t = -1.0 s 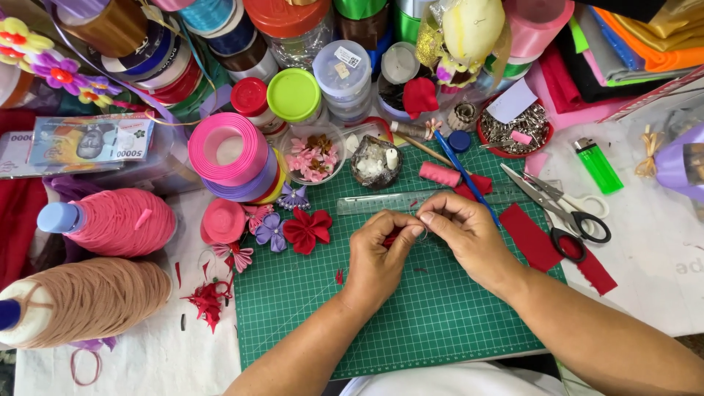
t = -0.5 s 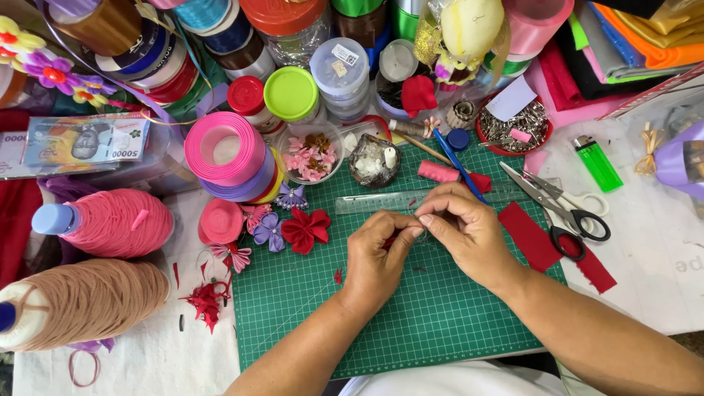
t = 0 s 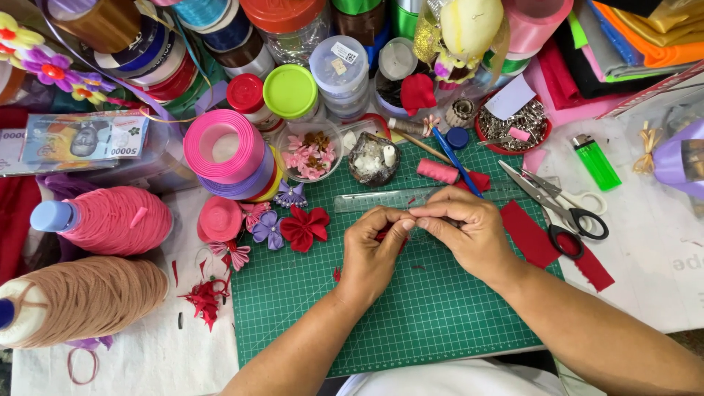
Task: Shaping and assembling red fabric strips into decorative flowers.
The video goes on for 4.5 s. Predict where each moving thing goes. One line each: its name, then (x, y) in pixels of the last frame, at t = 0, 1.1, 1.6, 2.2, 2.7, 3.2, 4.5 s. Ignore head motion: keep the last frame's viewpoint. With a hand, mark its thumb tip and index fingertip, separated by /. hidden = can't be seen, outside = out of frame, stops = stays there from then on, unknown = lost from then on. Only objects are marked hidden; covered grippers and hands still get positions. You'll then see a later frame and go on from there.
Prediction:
red fabric flower: (383, 233) (394, 235) (393, 238) (392, 236) (391, 234) (389, 234) (397, 257)
left hand: (414, 219)/(415, 226) (417, 223)/(418, 218) (424, 231)/(423, 228) (418, 229)/(422, 230) (389, 208)/(390, 212) (374, 200)/(377, 202) (398, 211)/(398, 197)
right hand: (416, 218)/(411, 210) (424, 217)/(420, 226) (419, 222)/(419, 231) (421, 222)/(420, 230) (421, 222)/(414, 219) (416, 232)/(407, 227) (430, 218)/(421, 220)

